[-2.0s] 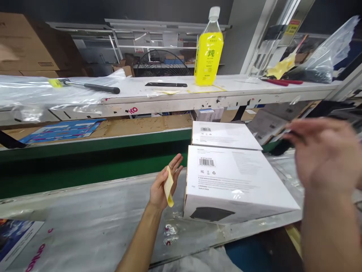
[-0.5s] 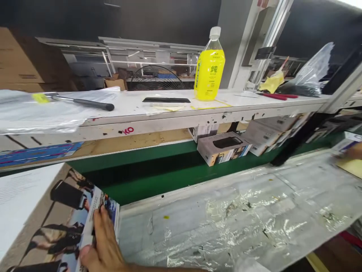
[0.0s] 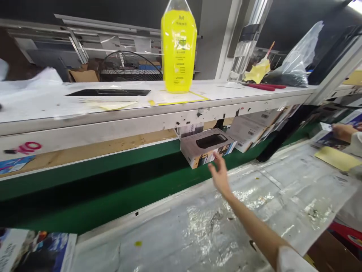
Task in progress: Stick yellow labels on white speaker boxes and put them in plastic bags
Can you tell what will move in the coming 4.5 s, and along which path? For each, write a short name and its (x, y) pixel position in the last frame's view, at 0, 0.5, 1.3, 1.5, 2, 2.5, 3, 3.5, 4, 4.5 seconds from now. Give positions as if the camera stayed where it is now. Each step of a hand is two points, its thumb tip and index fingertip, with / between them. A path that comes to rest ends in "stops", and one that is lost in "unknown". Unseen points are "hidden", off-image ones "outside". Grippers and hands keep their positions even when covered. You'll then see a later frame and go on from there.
yellow label sheet: hidden (190, 162) (124, 236) outside hidden hidden hidden hidden hidden outside
white speaker box: (208, 147) (205, 147) (171, 271) outside (208, 248) hidden hidden hidden hidden hidden
right hand: (209, 161)/(213, 152) (227, 143)/(230, 140) (188, 188)/(180, 180) (212, 222)/(207, 180) outside/(300, 246) unknown

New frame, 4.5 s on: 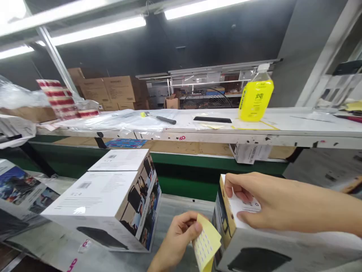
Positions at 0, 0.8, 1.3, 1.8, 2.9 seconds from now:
yellow label sheet: (206, 243) (137, 126) (127, 104) (174, 120) outside
clear plastic bag with warning print: hidden (121, 120) (124, 114) (117, 99) hidden
black-handled tool with yellow tape: (159, 118) (161, 111) (165, 113) hidden (218, 130)
left hand: (203, 228)/(206, 230) (149, 123)/(143, 121) (129, 90)/(132, 97) (190, 95)/(189, 100) unknown
right hand: (247, 211)/(241, 206) (163, 116)/(169, 115) (166, 117)/(171, 116) unknown

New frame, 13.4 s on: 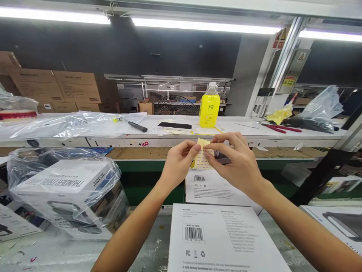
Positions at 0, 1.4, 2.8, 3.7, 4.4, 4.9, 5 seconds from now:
yellow label sheet: (202, 155) (172, 173) (185, 171) (179, 172) (164, 191) (134, 253) outside
left hand: (202, 146)/(202, 152) (164, 165)/(164, 170) (183, 166)/(184, 177) (169, 165)/(173, 173) (150, 188)/(154, 193) (131, 223)/(134, 230) (126, 235)/(131, 244)
right hand: (208, 150)/(206, 150) (192, 194)/(193, 197) (193, 171)/(193, 177) (185, 208)/(188, 216) outside outside/(177, 251) outside/(178, 252)

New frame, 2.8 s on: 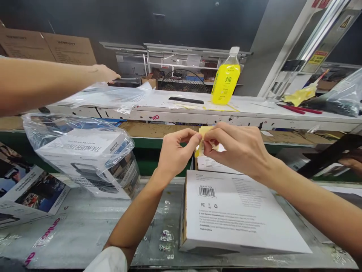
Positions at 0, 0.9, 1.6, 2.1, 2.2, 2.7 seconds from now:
yellow label sheet: (203, 141) (197, 141) (178, 159) (155, 203) (142, 221) (159, 256)
left hand: (201, 135)/(201, 146) (187, 134)/(189, 142) (166, 156)/(169, 161) (151, 181)/(154, 188) (148, 190)/(152, 197) (166, 224)/(169, 232)
right hand: (210, 141)/(209, 146) (204, 170)/(208, 176) (195, 218)/(201, 223) (199, 220)/(194, 203) (202, 220)/(195, 204) (201, 226)/(205, 234)

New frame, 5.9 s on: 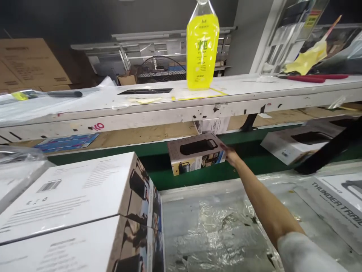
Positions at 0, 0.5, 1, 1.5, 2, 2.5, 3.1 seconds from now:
yellow label sheet: hidden (205, 206) (206, 232) (218, 244) outside outside outside
white speaker box: (197, 153) (186, 162) (206, 185) (261, 266) (304, 232) (307, 231) (307, 231)
right hand: (220, 140)/(220, 140) (213, 143)/(213, 143) (245, 171)/(244, 184) (266, 196)/(251, 195) outside unknown

